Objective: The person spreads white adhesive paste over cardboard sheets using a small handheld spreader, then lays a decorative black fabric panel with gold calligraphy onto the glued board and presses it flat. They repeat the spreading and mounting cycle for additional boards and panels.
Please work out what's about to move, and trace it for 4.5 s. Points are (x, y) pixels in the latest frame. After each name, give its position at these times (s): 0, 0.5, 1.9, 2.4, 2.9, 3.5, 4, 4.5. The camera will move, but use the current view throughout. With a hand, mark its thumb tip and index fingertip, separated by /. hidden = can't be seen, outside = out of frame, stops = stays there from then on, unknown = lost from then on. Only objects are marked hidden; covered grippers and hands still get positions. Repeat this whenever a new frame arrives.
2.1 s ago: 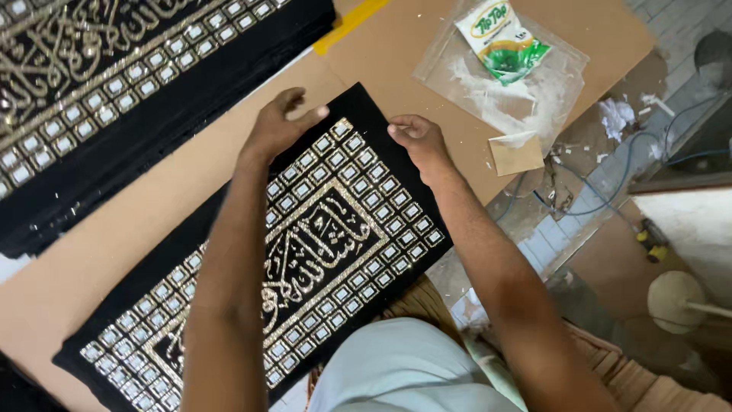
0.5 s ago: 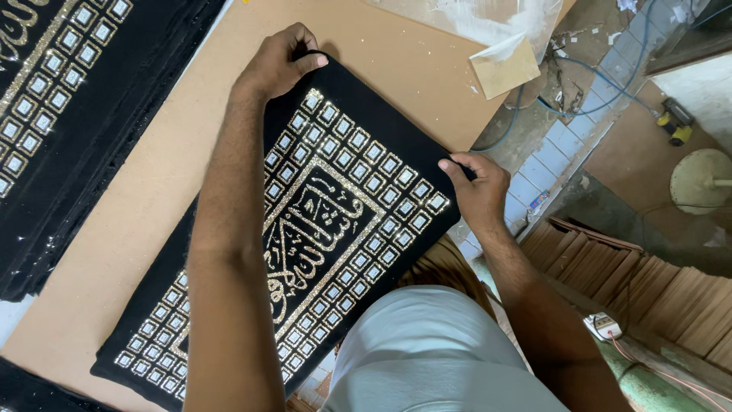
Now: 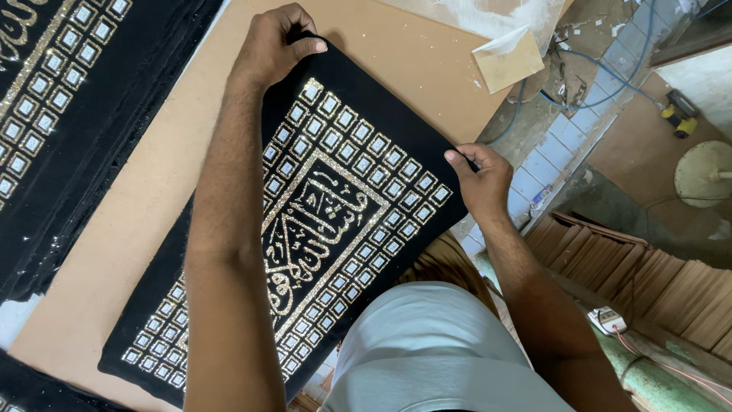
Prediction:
black fabric panel with gold calligraphy: (286, 246) (290, 252) (271, 280) (267, 277) (257, 285) stops
left hand: (326, 44)/(313, 33) (319, 23)/outside (319, 350)/(242, 366) (301, 376)/(227, 409) (184, 359)/(147, 370) (162, 337)/(113, 354) (164, 319)/(113, 344) (172, 347)/(123, 370)
right hand: (449, 154)/(456, 152) (447, 151)/(451, 142) (421, 209)/(389, 183) (429, 225)/(393, 171) (342, 161)/(337, 109) (286, 130)/(274, 73) (266, 154)/(263, 90) (292, 131)/(297, 69)

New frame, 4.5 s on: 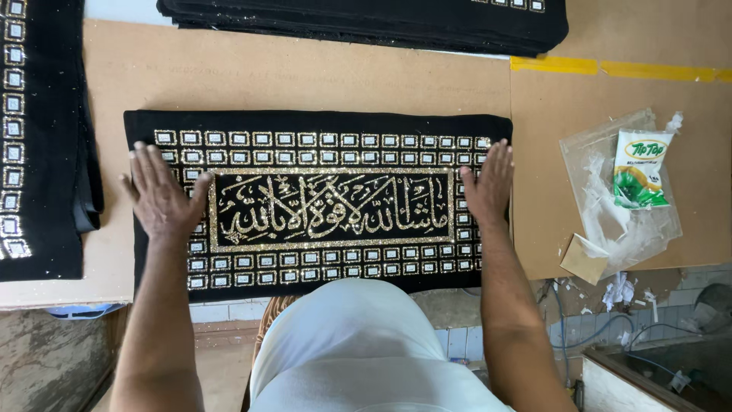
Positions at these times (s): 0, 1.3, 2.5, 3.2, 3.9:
black fabric panel with gold calligraphy: (329, 207) (338, 242) (365, 137) outside outside
left hand: (213, 172)/(152, 142) (229, 286)/(164, 306) (333, 222)/(327, 210) outside (399, 51)/(374, 50)
right hand: (460, 158)/(498, 135) (442, 299)/(472, 258) (512, 345)/(532, 326) (488, 298)/(500, 291) (515, 284)/(524, 283)

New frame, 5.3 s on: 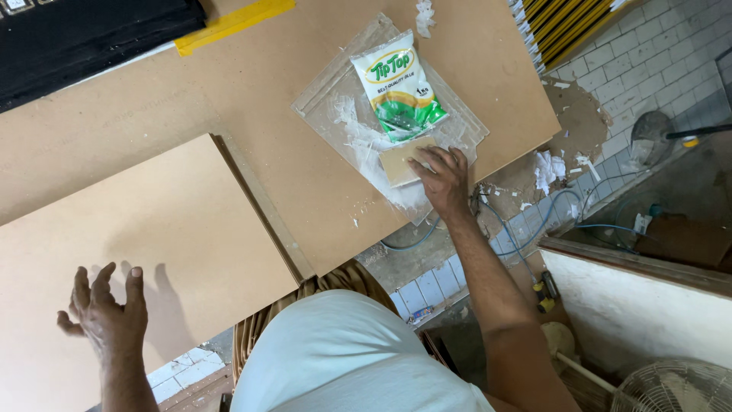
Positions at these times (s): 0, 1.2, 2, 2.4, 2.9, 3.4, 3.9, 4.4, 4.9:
small tan card spreader: (406, 161) (104, 372) outside outside outside (231, 314) (243, 306) outside (98, 338)
left hand: (139, 272)/(114, 273) outside outside outside outside outside outside outside outside
right hand: (426, 170)/(413, 160) (149, 368)/(152, 355) outside outside outside/(119, 401) (268, 316)/(266, 302) (281, 313)/(272, 299) outside (125, 317)/(127, 317)

